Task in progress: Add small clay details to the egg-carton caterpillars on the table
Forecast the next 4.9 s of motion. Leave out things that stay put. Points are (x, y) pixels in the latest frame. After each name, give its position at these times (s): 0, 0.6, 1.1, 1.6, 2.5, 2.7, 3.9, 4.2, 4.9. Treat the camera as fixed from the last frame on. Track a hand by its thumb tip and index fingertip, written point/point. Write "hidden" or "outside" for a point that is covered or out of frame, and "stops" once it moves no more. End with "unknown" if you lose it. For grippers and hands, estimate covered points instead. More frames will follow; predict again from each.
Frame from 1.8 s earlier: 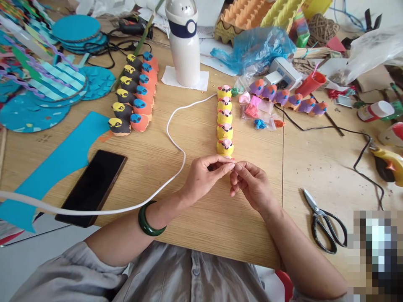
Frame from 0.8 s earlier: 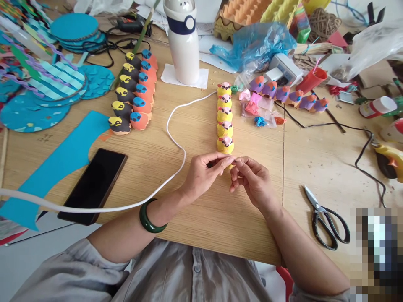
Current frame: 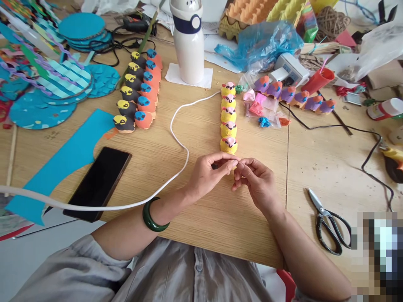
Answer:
left hand: (238, 162)/(240, 161) (237, 162)/(242, 161) (238, 160)/(240, 168) (239, 161)/(237, 170) (238, 159)/(238, 163) stops

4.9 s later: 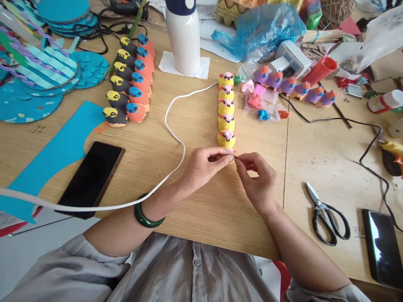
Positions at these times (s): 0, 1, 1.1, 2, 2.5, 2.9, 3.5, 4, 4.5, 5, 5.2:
left hand: (235, 157)/(236, 154) (238, 155)/(237, 159) (239, 158)/(239, 156) (239, 153)/(237, 161) (237, 156)/(238, 155) (238, 157)/(237, 161) (237, 154)/(235, 167) (239, 158)/(239, 151) (237, 161)/(242, 159) (232, 150)/(236, 151) (232, 151)/(236, 150)
right hand: (237, 161)/(235, 160) (237, 161)/(235, 154) (238, 160)/(236, 154) (238, 157)/(238, 156) (240, 155)/(238, 158) (237, 157)/(236, 157) (244, 151)/(241, 160) (245, 150)/(239, 163) (238, 155)/(235, 168) (248, 148)/(244, 164) (245, 149)/(243, 164)

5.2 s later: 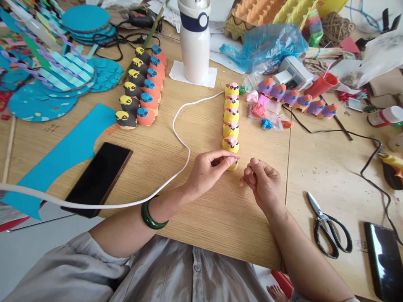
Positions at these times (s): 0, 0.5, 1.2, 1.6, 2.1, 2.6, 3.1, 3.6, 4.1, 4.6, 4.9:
small black clay piece: hidden hidden (242, 169) (242, 166) (249, 161) (248, 164) (242, 164) (249, 162) (247, 163) (244, 168) (243, 168)
left hand: (237, 158)/(240, 157) (237, 158)/(240, 158) (244, 173)/(243, 170) (241, 167)/(242, 172) (235, 158)/(239, 157) (239, 163)/(241, 159) (241, 165)/(242, 162) (236, 158)/(240, 157) (236, 160)/(239, 158) (245, 172)/(244, 162) (243, 168)/(243, 171)
right hand: (249, 157)/(246, 171) (248, 158)/(247, 172) (242, 161)/(244, 181) (243, 162)/(240, 176) (252, 157)/(248, 168) (249, 157)/(244, 170) (244, 160)/(241, 171) (252, 156)/(248, 168) (248, 157)/(247, 169) (245, 158)/(245, 177) (247, 157)/(241, 176)

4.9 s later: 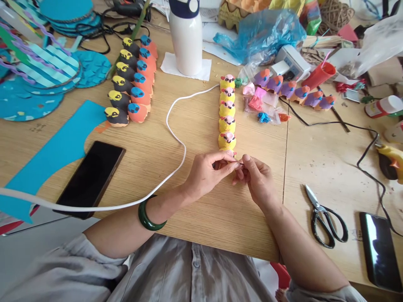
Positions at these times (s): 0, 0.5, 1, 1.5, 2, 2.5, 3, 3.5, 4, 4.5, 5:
left hand: (240, 163)/(240, 166) (235, 155)/(237, 154) (241, 162)/(241, 157) (236, 156)/(236, 156) (237, 157)/(238, 157) (236, 156)/(240, 153) (238, 157)/(240, 157) (238, 160)/(241, 155) (235, 155)/(235, 157) (231, 153)/(231, 155) (218, 163)/(231, 141)
right hand: (244, 152)/(238, 171) (246, 152)/(241, 168) (241, 154)/(239, 169) (246, 153)/(241, 163) (237, 158)/(235, 165) (240, 155)/(234, 162) (239, 156)/(236, 165) (240, 156)/(236, 165) (239, 157)/(236, 165) (241, 154)/(237, 165) (243, 154)/(239, 164)

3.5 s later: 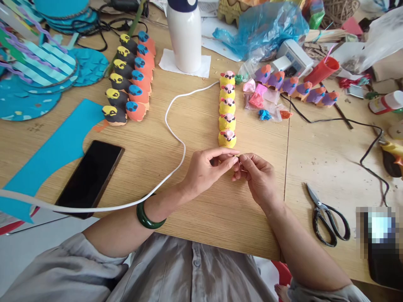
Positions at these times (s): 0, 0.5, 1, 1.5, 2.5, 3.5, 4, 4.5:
black clay lump: (214, 162) (212, 157) (214, 157) (217, 157) (217, 140) (215, 161) (215, 158) (213, 158)
left hand: (238, 159)/(241, 154) (235, 153)/(235, 156) (230, 151)/(231, 154) (218, 162)/(231, 140) (216, 139)/(223, 129) (241, 160)/(241, 163) (240, 158)/(241, 153) (238, 153)/(239, 159)

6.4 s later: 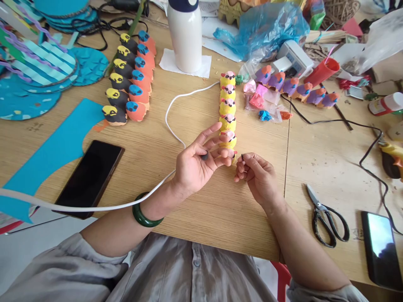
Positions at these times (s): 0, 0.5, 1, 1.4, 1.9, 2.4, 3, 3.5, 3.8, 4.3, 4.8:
black clay lump: (205, 156) (210, 150) (218, 155) (224, 158) (217, 159) (217, 160) (213, 156) (214, 157) (215, 157) (216, 160) (213, 158)
left hand: (210, 149)/(220, 122) (214, 147)/(226, 134) (231, 142)/(236, 144) (242, 160)/(241, 158) (240, 157)/(243, 153) (238, 157)/(244, 154) (234, 151)/(238, 152) (234, 153)/(239, 155) (235, 154)/(240, 153) (237, 160)/(239, 160) (233, 153)/(238, 153)

